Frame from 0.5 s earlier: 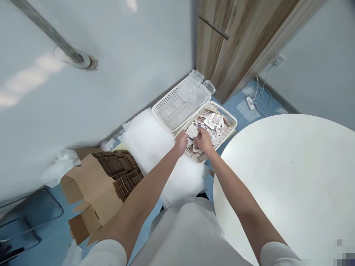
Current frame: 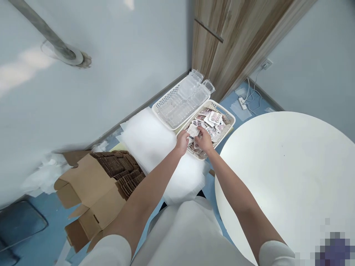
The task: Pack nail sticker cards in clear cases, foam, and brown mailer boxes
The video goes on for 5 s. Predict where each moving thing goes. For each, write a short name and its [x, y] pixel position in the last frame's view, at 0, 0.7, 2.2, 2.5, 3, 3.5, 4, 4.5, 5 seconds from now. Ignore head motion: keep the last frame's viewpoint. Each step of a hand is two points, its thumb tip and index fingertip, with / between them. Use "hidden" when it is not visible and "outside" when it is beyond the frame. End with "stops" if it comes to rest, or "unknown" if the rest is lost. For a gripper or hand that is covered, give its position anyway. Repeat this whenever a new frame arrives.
white nail sticker card: [193, 131] [218, 180] [300, 259] [269, 225] [249, 203] [244, 188] [236, 167] stops
right hand: [197, 137]/[197, 127] [225, 187]/[228, 175] [310, 259]/[301, 249] [265, 232]/[269, 215] [245, 212]/[254, 201] [241, 204]/[247, 192] [234, 184]/[241, 173] [234, 187]/[241, 175] [230, 187]/[229, 176]

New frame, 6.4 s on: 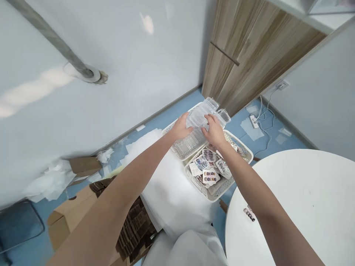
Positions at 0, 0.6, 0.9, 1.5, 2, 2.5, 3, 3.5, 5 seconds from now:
clear hinged plastic case: [197, 118] [198, 119] [194, 129] outside outside outside outside outside outside
left hand: [193, 128]/[190, 113] [191, 125]/[194, 114] [188, 134]/[190, 123] outside/[193, 263] outside outside outside outside outside
right hand: [203, 128]/[203, 116] [202, 127]/[201, 116] [201, 134]/[200, 124] outside outside outside outside outside outside

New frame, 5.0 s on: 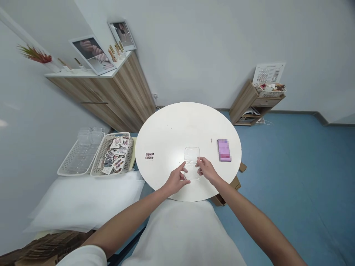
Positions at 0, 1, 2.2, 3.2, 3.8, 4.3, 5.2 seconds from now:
white foam sheet: [86, 202] [86, 202] [86, 202] [86, 202] [86, 202] [88, 197] [78, 207]
left hand: [189, 182]/[186, 162] [184, 180]/[183, 166] [86, 240]/[93, 220] [105, 210]/[104, 195] [96, 218]/[103, 197] [107, 193]/[105, 189] [101, 211]/[85, 212]
right hand: [197, 161]/[196, 160] [190, 176]/[194, 164] [136, 198]/[130, 192] [107, 198]/[102, 190] [110, 191]/[106, 183] [107, 187]/[108, 187] [112, 192]/[105, 192]

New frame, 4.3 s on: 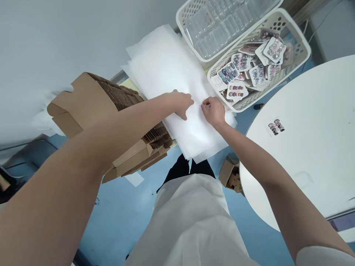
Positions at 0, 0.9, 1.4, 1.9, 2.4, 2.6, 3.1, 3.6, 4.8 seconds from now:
white nail sticker card: [276, 127] [276, 127] [276, 127] [276, 127] [274, 128] [268, 126] [272, 145] [288, 191] [278, 190]
clear hinged plastic case: [302, 181] [302, 181] [302, 181] [302, 181] [302, 181] [302, 181] [302, 181] [302, 181] [281, 186]
white foam sheet: [179, 90] [180, 103] [211, 128] [190, 104] [180, 99] stops
left hand: [192, 105]/[189, 96] [195, 135]/[183, 117] [209, 139]/[203, 134] [186, 128]/[167, 116] [260, 135]/[273, 118] [260, 132]/[272, 114] [263, 147]/[274, 134] [275, 190]/[294, 183] [270, 186]/[273, 180]
right hand: [204, 106]/[203, 105] [226, 135]/[218, 124] [254, 158]/[243, 149] [225, 143]/[234, 126] [271, 139]/[287, 132] [266, 134]/[279, 126] [272, 153]/[281, 143] [285, 201]/[301, 194] [281, 202]/[288, 193]

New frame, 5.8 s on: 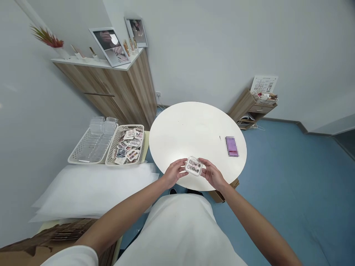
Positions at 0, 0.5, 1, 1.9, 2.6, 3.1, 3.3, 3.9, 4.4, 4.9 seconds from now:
white nail sticker card: [194, 166] [191, 163] [191, 162] [198, 158] [165, 150] [159, 147] stops
clear hinged plastic case: [194, 166] [191, 163] [191, 162] [198, 158] [165, 151] [159, 147] stops
left hand: [184, 162]/[188, 160] [188, 167]/[187, 163] [187, 169]/[187, 175] [196, 168]/[192, 158] [164, 157]/[159, 151] [159, 154]/[155, 145] [159, 154]/[155, 145] [148, 180]/[140, 174] [133, 189]/[123, 184] [131, 189]/[122, 184]
right hand: [204, 166]/[199, 159] [196, 169]/[197, 161] [197, 166]/[197, 163] [203, 163]/[204, 156] [170, 156]/[171, 148] [161, 152]/[165, 145] [160, 153]/[165, 144] [159, 168]/[155, 161] [130, 184]/[128, 176] [130, 179]/[127, 176]

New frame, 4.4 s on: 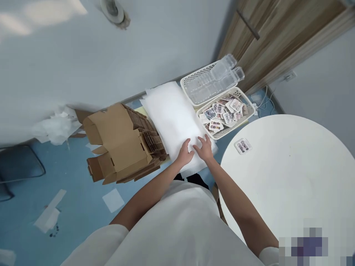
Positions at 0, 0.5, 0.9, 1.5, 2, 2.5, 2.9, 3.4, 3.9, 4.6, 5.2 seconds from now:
white nail sticker card: [242, 146] [242, 146] [242, 146] [242, 146] [242, 146] [242, 146] [242, 146] [242, 146] [242, 146] [242, 147] [257, 197]
clear hinged plastic case: [242, 146] [242, 146] [242, 146] [242, 146] [242, 146] [242, 146] [242, 146] [242, 146] [242, 146] [242, 147] [257, 197]
white foam sheet: [175, 124] [175, 124] [172, 119] [178, 127] [212, 155] [259, 197] [258, 193] [262, 191] [263, 191] [266, 192] [266, 192]
left hand: [192, 152]/[190, 139] [191, 150]/[189, 138] [191, 149]/[188, 137] [192, 141]/[185, 131] [214, 157]/[208, 146] [244, 191]/[248, 179] [243, 192]/[248, 187] [239, 200]/[247, 193] [241, 188]/[248, 178] [235, 151]/[237, 143] [244, 195]/[252, 191]
right hand: [194, 146]/[197, 138] [197, 142]/[196, 137] [198, 142]/[196, 135] [196, 140]/[190, 135] [248, 171]/[247, 162] [270, 228]/[282, 221] [252, 218]/[267, 213] [248, 218]/[259, 211] [253, 215]/[264, 210] [235, 159]/[243, 153] [248, 210]/[254, 203]

